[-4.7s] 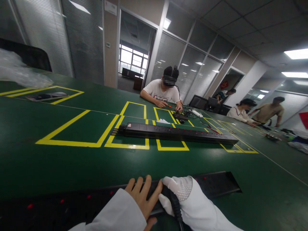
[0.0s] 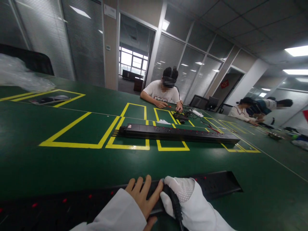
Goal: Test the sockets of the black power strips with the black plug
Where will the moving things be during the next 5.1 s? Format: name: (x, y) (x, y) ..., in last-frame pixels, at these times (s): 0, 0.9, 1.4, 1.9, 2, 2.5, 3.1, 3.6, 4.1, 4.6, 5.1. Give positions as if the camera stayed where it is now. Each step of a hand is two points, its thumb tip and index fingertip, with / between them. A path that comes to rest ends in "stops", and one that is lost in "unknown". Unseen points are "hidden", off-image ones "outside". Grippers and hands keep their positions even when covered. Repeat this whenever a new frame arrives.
black plug with cord: (171, 195) (172, 194) (174, 195) (176, 197) stops
left hand: (156, 219)/(162, 181) (154, 218)/(162, 181) (150, 214)/(162, 180) (150, 214)/(162, 181) (151, 214)/(163, 180) (150, 213)/(163, 181) (150, 213)/(163, 181) (149, 214)/(162, 181) (154, 217)/(163, 181) (154, 216)/(163, 181) (152, 216)/(162, 180)

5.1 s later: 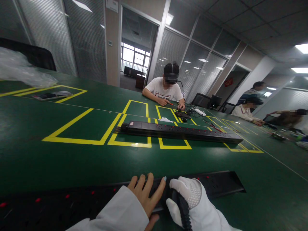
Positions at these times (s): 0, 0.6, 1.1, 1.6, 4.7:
black plug with cord: (179, 198) (179, 198) (179, 198) (178, 198) (186, 187)
left hand: (154, 214)/(164, 179) (152, 211)/(165, 179) (152, 211)/(165, 179) (152, 210)/(165, 179) (163, 211)/(175, 179)
right hand: (168, 198)/(168, 186) (171, 197)/(169, 185) (168, 198)/(167, 185) (168, 198)/(167, 185) (181, 184)/(179, 171)

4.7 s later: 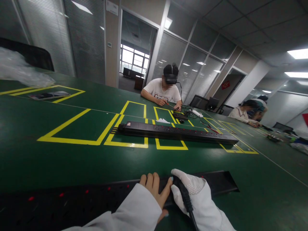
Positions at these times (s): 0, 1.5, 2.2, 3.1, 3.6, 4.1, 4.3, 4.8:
left hand: (158, 211)/(170, 178) (169, 212)/(171, 178) (169, 212)/(171, 178) (158, 209)/(172, 177) (159, 209)/(171, 178) (160, 210)/(171, 178) (158, 210)/(172, 178) (160, 210)/(172, 178)
right hand: (175, 183)/(174, 171) (178, 186)/(175, 175) (178, 183)/(174, 178) stops

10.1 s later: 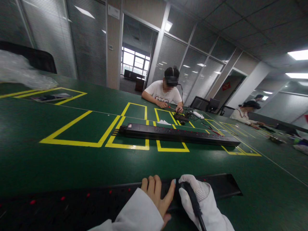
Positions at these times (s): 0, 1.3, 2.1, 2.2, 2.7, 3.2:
black plug with cord: (187, 191) (187, 191) (187, 191) (187, 191) (187, 191) (198, 184)
right hand: (182, 185)/(181, 183) (182, 186)/(181, 183) (182, 186)/(181, 184) (182, 186)/(181, 183) (182, 185)/(181, 183) (197, 179)/(192, 178)

